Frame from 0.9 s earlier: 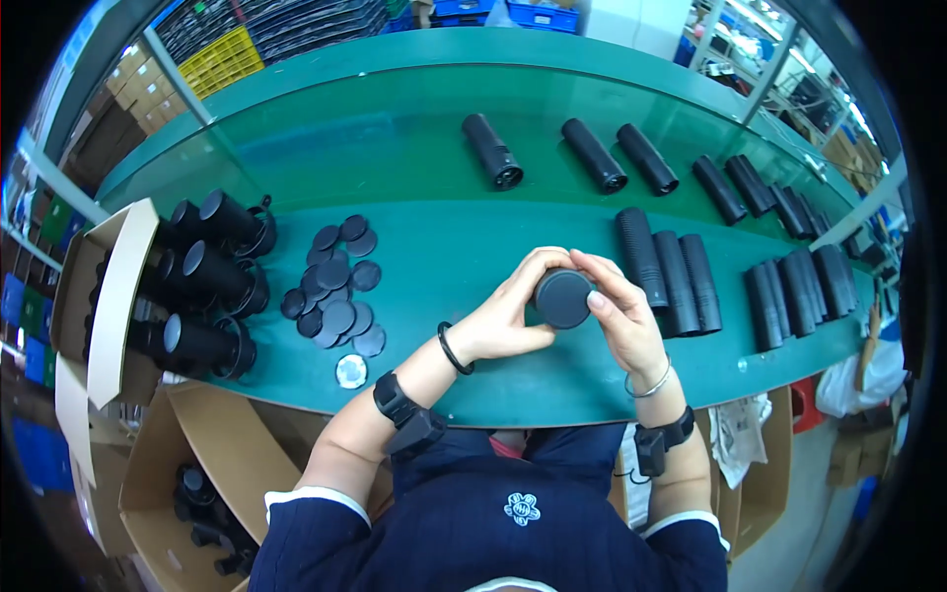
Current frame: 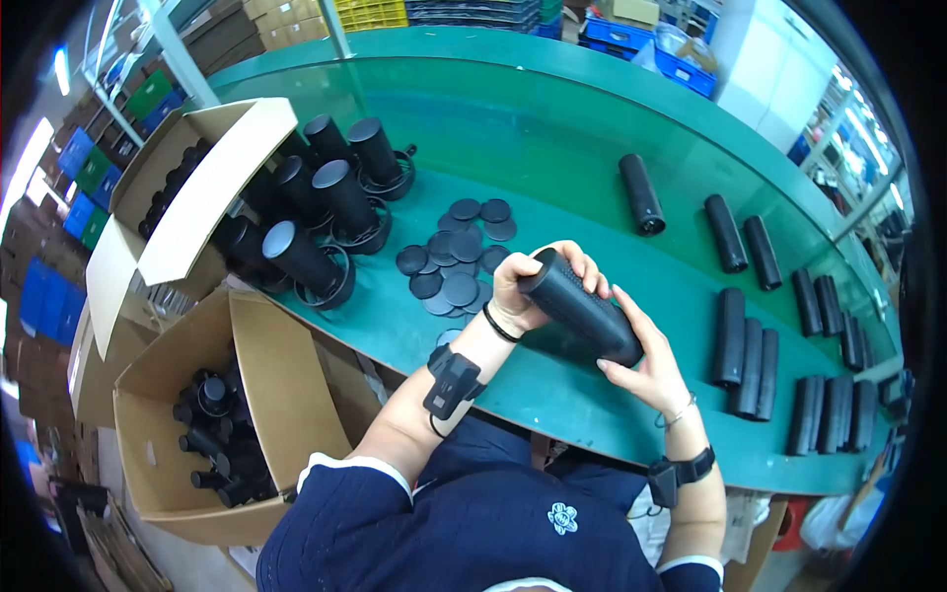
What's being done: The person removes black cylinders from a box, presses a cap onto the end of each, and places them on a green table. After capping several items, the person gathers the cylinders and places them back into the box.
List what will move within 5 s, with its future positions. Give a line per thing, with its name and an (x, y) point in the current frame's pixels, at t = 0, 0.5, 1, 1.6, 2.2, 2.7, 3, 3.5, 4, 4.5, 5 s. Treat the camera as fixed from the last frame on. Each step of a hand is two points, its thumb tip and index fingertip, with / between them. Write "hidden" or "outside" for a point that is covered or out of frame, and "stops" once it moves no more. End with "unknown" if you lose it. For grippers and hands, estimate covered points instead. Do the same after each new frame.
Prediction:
black cylinder: (582, 308) (592, 158) (653, 182) stops
black cylinder: (729, 336) (729, 336) (668, 307) (609, 289) (616, 346) (583, 168) (602, 168) stops
black cylinder: (749, 366) (749, 366) (749, 366) (749, 366) (749, 366) (749, 366) (749, 366) (641, 313) (590, 336) (538, 182) (555, 162)
left hand: (531, 262)/(579, 271) (539, 238)/(542, 209) (626, 308)/(628, 272) (608, 317)/(614, 263) (604, 392)/(628, 329) (499, 211)/(495, 191) (528, 238)/(527, 217) (642, 350)/(652, 272) (596, 369)/(612, 306) (462, 202)/(468, 185) (508, 235)/(504, 211)
right hand: (603, 369)/(615, 294) (585, 184)/(600, 165) (660, 318)/(692, 253) (633, 288)/(620, 255) (634, 361)/(625, 328) (574, 209)/(593, 170) (606, 192)/(615, 171) (631, 353)/(664, 286) (612, 354)/(612, 316) (553, 244)/(576, 185) (701, 257)/(720, 239)

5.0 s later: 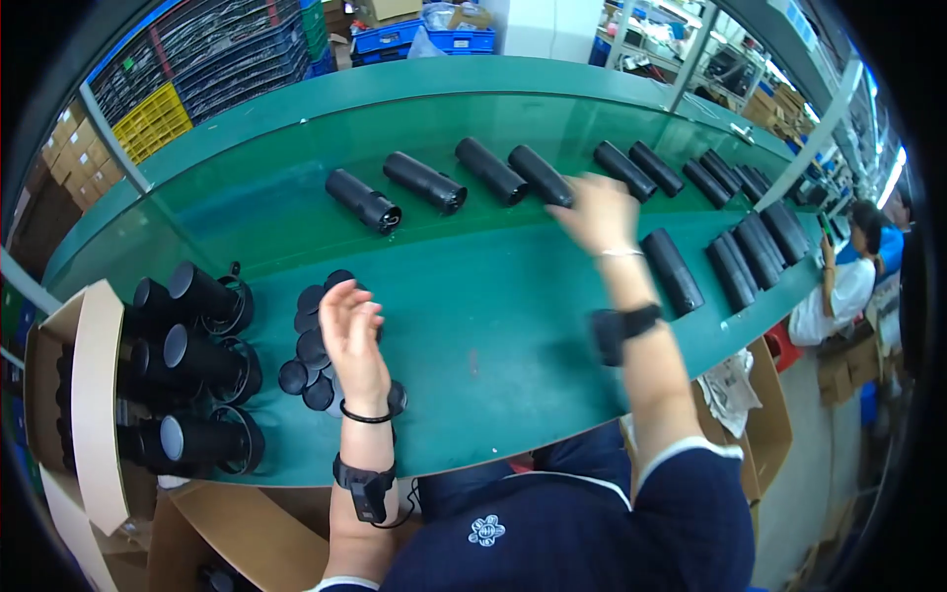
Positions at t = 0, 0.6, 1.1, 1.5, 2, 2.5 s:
black cylinder: (673, 271) (510, 326) (492, 313) (536, 317) (486, 292) (472, 304)
left hand: (367, 305)/(351, 282) (521, 381)/(493, 301) (505, 361)/(474, 297) (559, 367)/(519, 313) (468, 323)/(464, 278) (480, 346)/(437, 287)
right hand: (562, 211)/(572, 184) (547, 332)/(519, 272) (499, 316)/(475, 301) (548, 325)/(524, 312) (496, 308)/(476, 277) (492, 323)/(470, 277)

